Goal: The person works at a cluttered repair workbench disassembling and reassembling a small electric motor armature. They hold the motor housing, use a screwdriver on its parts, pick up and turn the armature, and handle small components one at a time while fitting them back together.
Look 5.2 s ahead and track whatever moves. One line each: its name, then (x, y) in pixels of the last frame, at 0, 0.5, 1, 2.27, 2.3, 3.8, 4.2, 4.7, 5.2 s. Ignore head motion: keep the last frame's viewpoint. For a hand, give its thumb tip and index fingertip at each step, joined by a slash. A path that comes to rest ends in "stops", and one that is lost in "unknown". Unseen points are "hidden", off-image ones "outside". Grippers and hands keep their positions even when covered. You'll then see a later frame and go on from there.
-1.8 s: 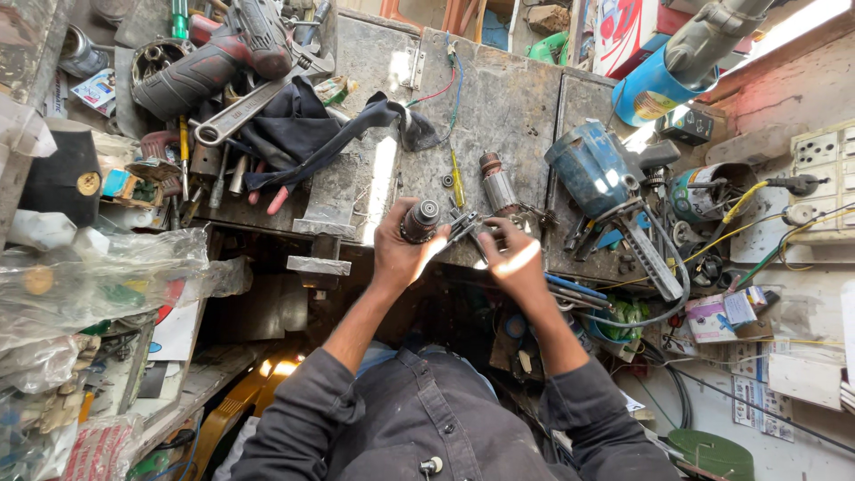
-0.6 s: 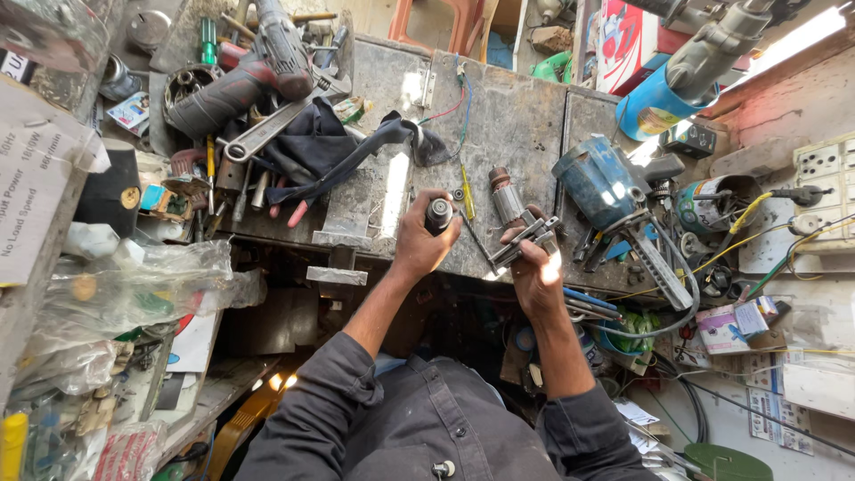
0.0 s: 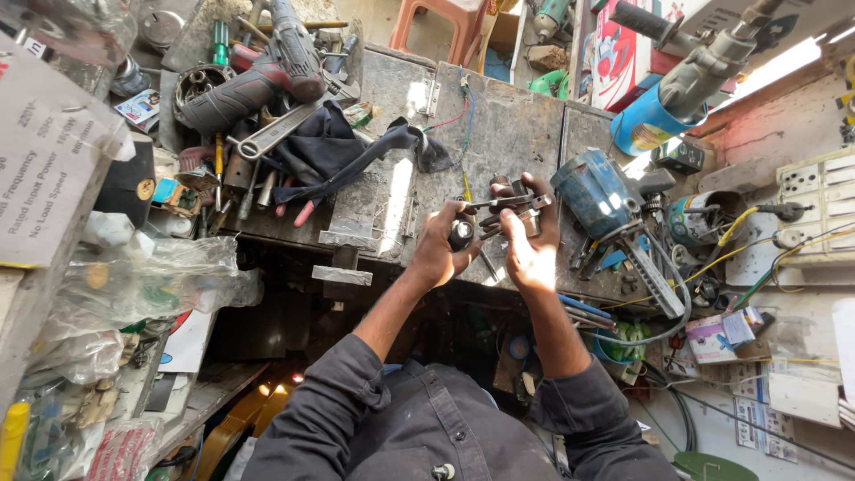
metal bearing puller: (508, 210) (500, 215) (498, 218) (484, 212) (484, 211) (477, 222) (471, 223) (475, 222) (478, 221)
left hand: (480, 243)/(469, 211) (499, 247)/(478, 201) (499, 247)/(479, 215) (488, 234)/(471, 218) (488, 235)/(471, 219) stops
right hand: (507, 211)/(527, 177) (501, 219)/(518, 183) (510, 218)/(516, 188) (502, 201)/(503, 189) (502, 203)/(502, 189) (510, 231)/(495, 205) (501, 230)/(492, 212) stops

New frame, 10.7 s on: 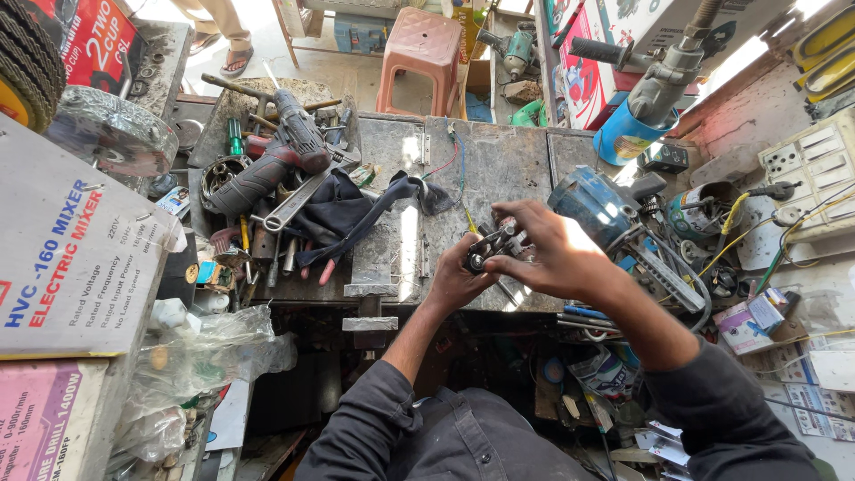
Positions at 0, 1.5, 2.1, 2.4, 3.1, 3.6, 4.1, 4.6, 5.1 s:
right hand: (492, 264)/(494, 217) (505, 250)/(528, 235) (504, 251)/(532, 239) (509, 249)/(512, 233) (509, 248)/(524, 237) (511, 254)/(507, 233) (501, 259)/(520, 235) (503, 252)/(534, 240) (503, 250)/(530, 240)

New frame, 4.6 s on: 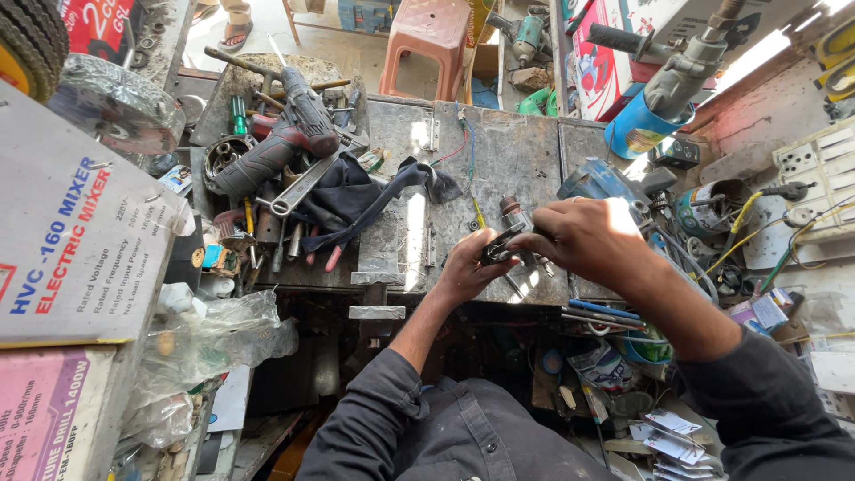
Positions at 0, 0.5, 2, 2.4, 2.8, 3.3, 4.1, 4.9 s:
motor armature with bearing: (490, 253) (493, 252) (499, 259) (404, 285) (330, 297) (329, 296) (339, 296) (341, 295)
metal bearing puller: (505, 242) (507, 244) (540, 232) (459, 259) (372, 276) (376, 287) (383, 292) (382, 292)
thin steel rod: (513, 285) (513, 285) (513, 285) (513, 285) (496, 265) (494, 261) (412, 341) (396, 339)
left hand: (517, 263)/(499, 252) (519, 263)/(501, 252) (522, 262)/(514, 239) (432, 292)/(430, 264) (351, 305)/(346, 284) (349, 307)/(343, 282) (353, 310)/(346, 285) (354, 309)/(351, 284)
right hand: (518, 244)/(549, 234) (516, 243)/(544, 233) (534, 258)/(536, 222) (506, 259)/(503, 219) (498, 289)/(506, 267) (499, 278)/(507, 264) (433, 345)/(433, 337) (404, 342)/(408, 337)

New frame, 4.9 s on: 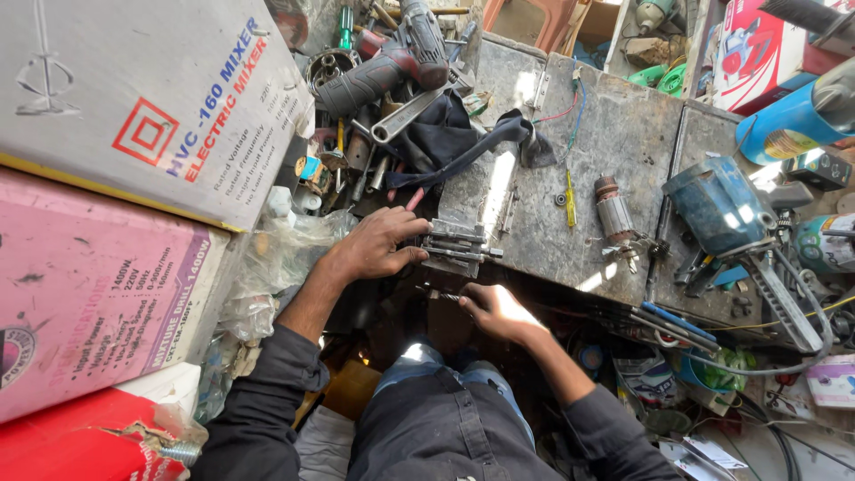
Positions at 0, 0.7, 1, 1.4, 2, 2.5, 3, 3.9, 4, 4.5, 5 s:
thin steel rod: (452, 297) (454, 300) (440, 294) (428, 289) (453, 296) (461, 300) (450, 298) (442, 292) (449, 293) (570, 277) (549, 231)
left hand: (425, 257)/(426, 232) (427, 258)/(428, 233) (428, 259)/(426, 239) (429, 259)/(425, 238) (434, 260)/(426, 239) (447, 262)/(420, 231) (445, 260)/(411, 228) (447, 264)/(410, 238) (446, 263)/(411, 237) (446, 254)/(408, 234) (449, 256)/(413, 231)
right hand: (459, 302)/(462, 298) (460, 313)/(467, 307) (446, 303)/(434, 288) (383, 275)/(367, 288) (457, 303)/(446, 324) (467, 305)/(442, 309) (462, 307)/(482, 312) (453, 306)/(474, 306) (453, 305)/(473, 302) (558, 268)/(564, 270) (563, 208)/(583, 197)

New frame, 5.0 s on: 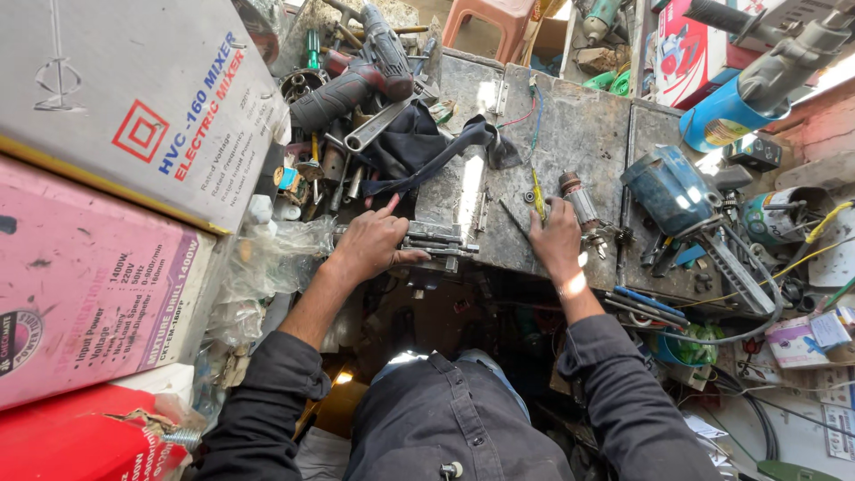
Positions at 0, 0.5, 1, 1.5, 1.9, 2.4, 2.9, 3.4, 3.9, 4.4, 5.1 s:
yellow screwdriver: (537, 195) (539, 220) (501, 277) (480, 255) (478, 219) (471, 282) (465, 253) (477, 219) (476, 256) (464, 288) (476, 286)
right hand: (530, 205)/(547, 193) (548, 224)/(557, 215) (498, 290)/(511, 277) (469, 254)/(474, 233) (471, 192)/(468, 191) (468, 291)/(462, 273) (467, 260)/(464, 248) (470, 175)/(458, 170) (487, 230)/(461, 250) (441, 315)/(445, 290) (479, 295)/(482, 268)

